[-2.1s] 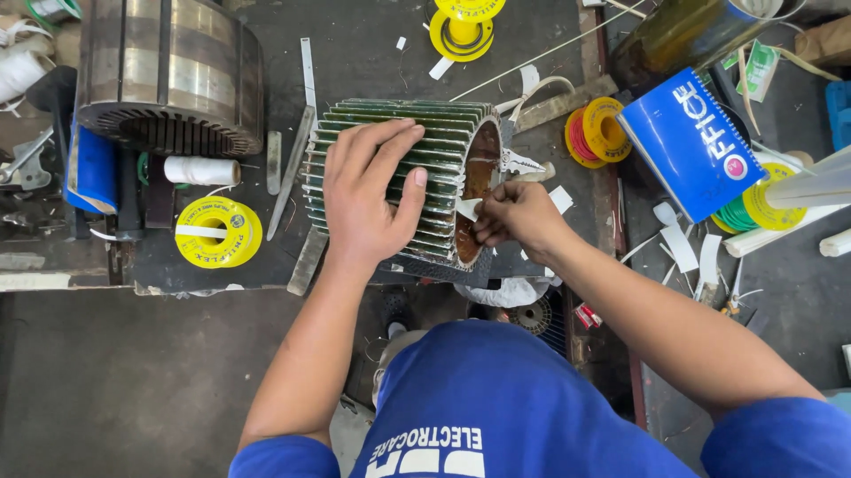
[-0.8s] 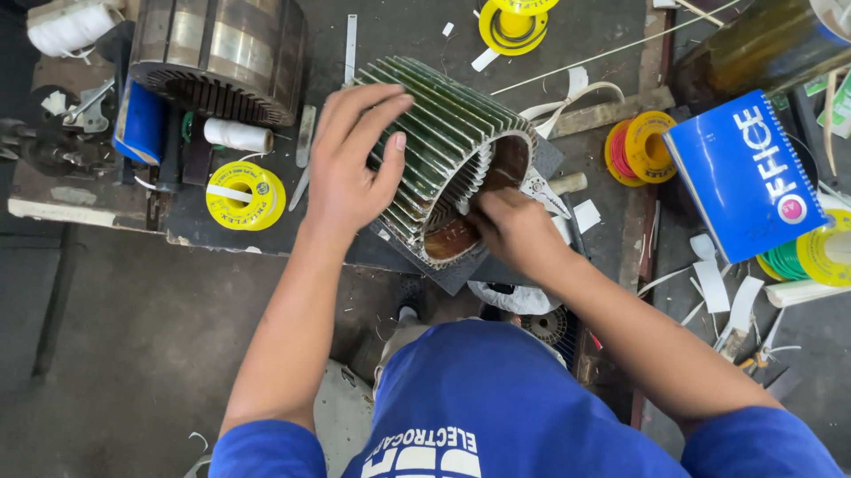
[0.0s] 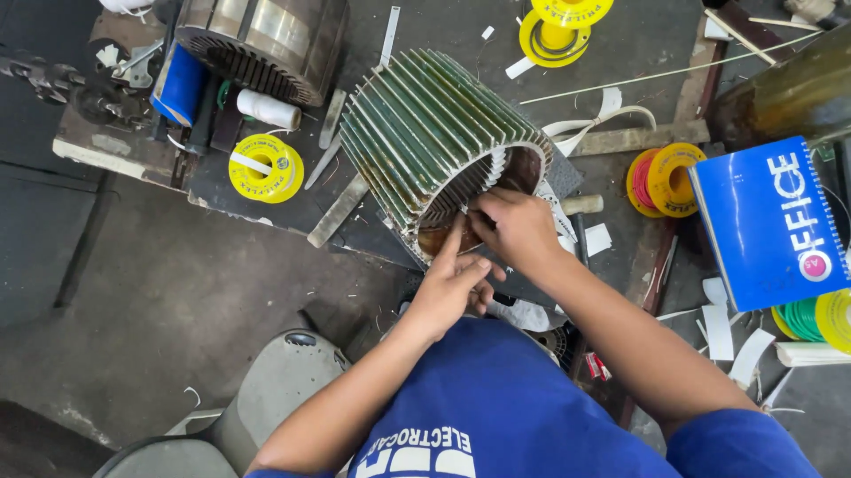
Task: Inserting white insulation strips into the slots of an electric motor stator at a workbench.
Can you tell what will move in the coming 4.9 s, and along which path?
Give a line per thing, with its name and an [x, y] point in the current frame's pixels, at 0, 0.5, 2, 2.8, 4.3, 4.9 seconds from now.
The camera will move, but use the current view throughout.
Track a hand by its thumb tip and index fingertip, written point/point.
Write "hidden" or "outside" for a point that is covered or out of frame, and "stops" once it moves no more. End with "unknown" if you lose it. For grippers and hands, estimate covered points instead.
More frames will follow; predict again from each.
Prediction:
green finned motor stator: [444, 154] [444, 154] [487, 225] [506, 151] [431, 159] [441, 166]
left hand: [485, 265]/[460, 223] [485, 266]/[460, 219] [377, 276]/[394, 222] [408, 162]/[440, 138] [355, 77]/[373, 75] [388, 209]/[408, 191]
right hand: [473, 219]/[475, 211] [473, 215]/[479, 207] [509, 180]/[543, 178] [538, 36]/[566, 86] [621, 248]/[627, 238] [564, 271]/[569, 270]

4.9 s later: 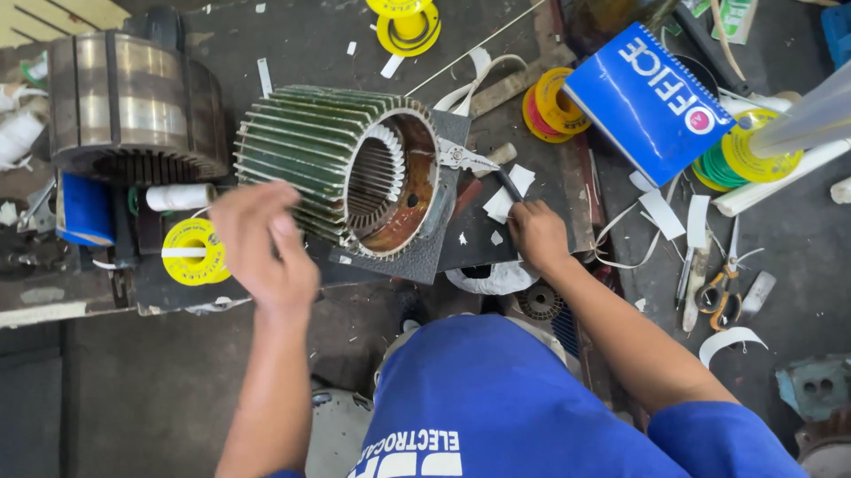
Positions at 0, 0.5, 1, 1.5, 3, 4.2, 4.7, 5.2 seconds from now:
white insulation strip: hidden [508, 240] [492, 256] [491, 268] [497, 290] [446, 321] [419, 230] [412, 222]
left hand: [287, 220]/[305, 199] [495, 261]/[481, 219] [491, 261]/[490, 246] [452, 265]/[454, 265] [495, 290]/[492, 292] [410, 306]/[418, 311] [313, 137]/[333, 105] [304, 140]/[324, 109]
right hand: [512, 222]/[516, 219] [504, 239]/[509, 215] [498, 257]/[497, 245] [507, 275]/[509, 270] [505, 288]/[499, 290] [440, 332]/[440, 321] [417, 233]/[423, 228] [395, 205]/[401, 205]

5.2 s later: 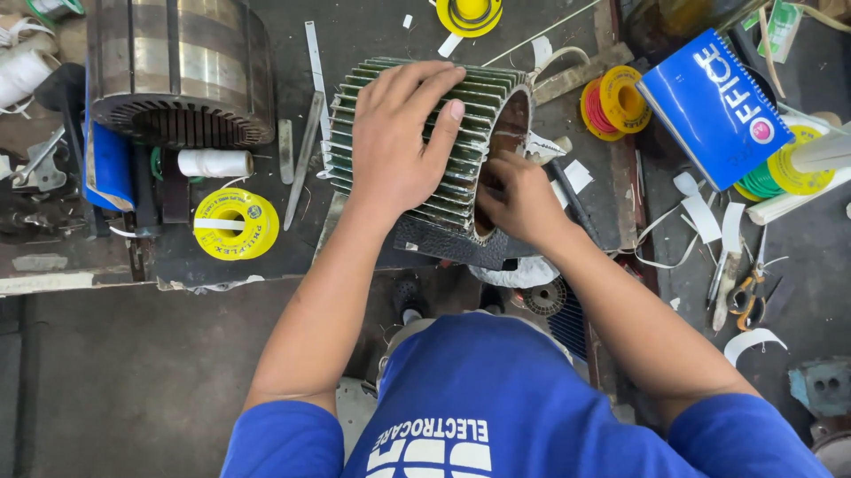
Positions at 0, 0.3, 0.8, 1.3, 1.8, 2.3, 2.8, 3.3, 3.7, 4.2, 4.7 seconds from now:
green finned motor stator: [431, 149] [431, 149] [430, 149] [430, 149] [432, 150] [431, 148] [429, 148] [431, 147] [435, 140] [433, 131] [433, 131]
white insulation strip: [505, 204] [498, 200] [488, 193] [489, 194] [489, 195] [489, 189] [485, 190] [488, 189] [470, 187] [467, 188] [462, 188]
left hand: [456, 103]/[462, 74] [459, 102]/[464, 73] [461, 102]/[464, 73] [462, 102]/[466, 75] [461, 105]/[464, 75] [458, 106]/[462, 75] [459, 105]/[462, 76] [457, 106]/[462, 76] [458, 103]/[467, 75] [526, 253]/[492, 207] [496, 221]/[454, 198]
right hand: [478, 186]/[483, 186] [471, 185]/[480, 182] [483, 201]/[485, 184] [485, 198]/[476, 175] [488, 201]/[494, 196] [514, 202]/[507, 190] [504, 199]/[500, 195] [499, 200]/[510, 204] [479, 197]/[490, 200] [480, 197]/[483, 189] [472, 194]/[472, 187]

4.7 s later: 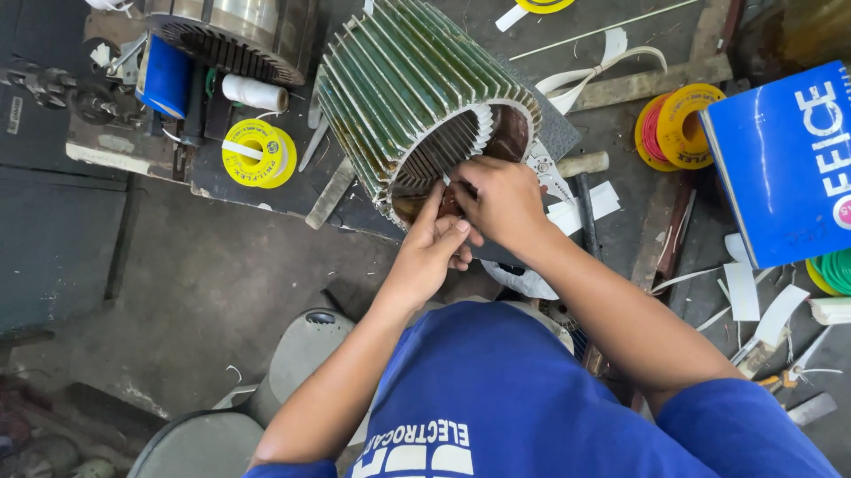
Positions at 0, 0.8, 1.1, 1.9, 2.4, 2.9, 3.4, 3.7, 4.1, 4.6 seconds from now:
green finned motor stator: [427, 113] [427, 113] [427, 113] [437, 107] [388, 143] [438, 175] [379, 191] [442, 144] [453, 136] [446, 133]
left hand: [463, 224]/[439, 186] [462, 223]/[441, 182] [460, 227]/[440, 182] [362, 205]/[371, 171] [324, 172]/[339, 164] [436, 243]/[431, 213] [295, 234]/[312, 189] [301, 138]/[329, 101] [435, 195]/[426, 187] [430, 193]/[426, 192]
right hand: [457, 188]/[459, 181] [457, 185]/[457, 179] [455, 185]/[454, 179] [463, 187]/[463, 174] [423, 212]/[442, 164] [500, 178]/[536, 205] [467, 122]/[519, 136] [573, 5]/[576, 68] [546, 4]/[581, 69] [532, 8]/[580, 68]

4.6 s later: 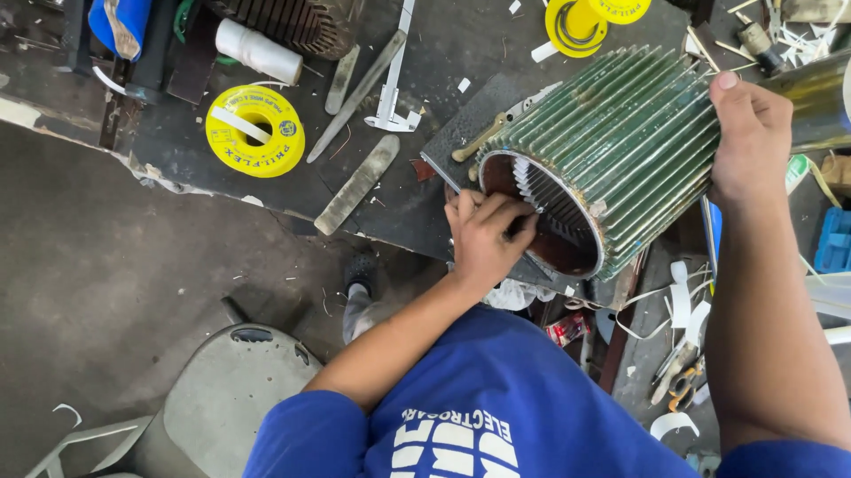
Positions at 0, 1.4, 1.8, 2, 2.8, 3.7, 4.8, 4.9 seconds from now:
green finned motor stator: [598, 162] [601, 164] [599, 161] [602, 162] [575, 163] [487, 136] [678, 157] [671, 160]
left hand: [535, 214]/[532, 213] [532, 210]/[530, 208] [541, 199]/[532, 208] [536, 194]/[530, 210] [497, 144]/[471, 118] [403, 92]/[401, 65] [684, 148]/[655, 89] [681, 162]/[675, 111]
right hand: [723, 71]/[748, 132] [728, 69]/[748, 132] [726, 70]/[747, 131] [725, 69]/[743, 130] [693, 173]/[652, 176] [531, 194]/[541, 184] [725, 193]/[691, 189] [736, 214]/[699, 192]

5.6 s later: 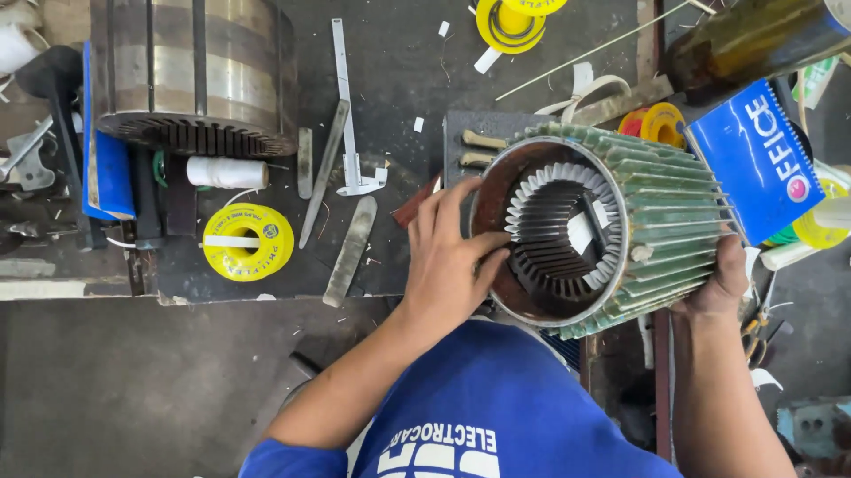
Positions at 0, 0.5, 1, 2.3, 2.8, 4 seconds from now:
green finned motor stator: [598, 228] [596, 241] [583, 258] [583, 186] [522, 218] [489, 222]
left hand: [509, 250]/[509, 243] [516, 262]/[511, 255] [495, 272]/[494, 269] [518, 148]/[510, 151] [438, 196]/[438, 204] [415, 312]/[418, 308]
right hand: [732, 237]/[698, 191] [728, 250]/[685, 209] [705, 281]/[672, 256] [609, 265]/[632, 249] [568, 336]/[569, 311] [577, 251]/[579, 243]

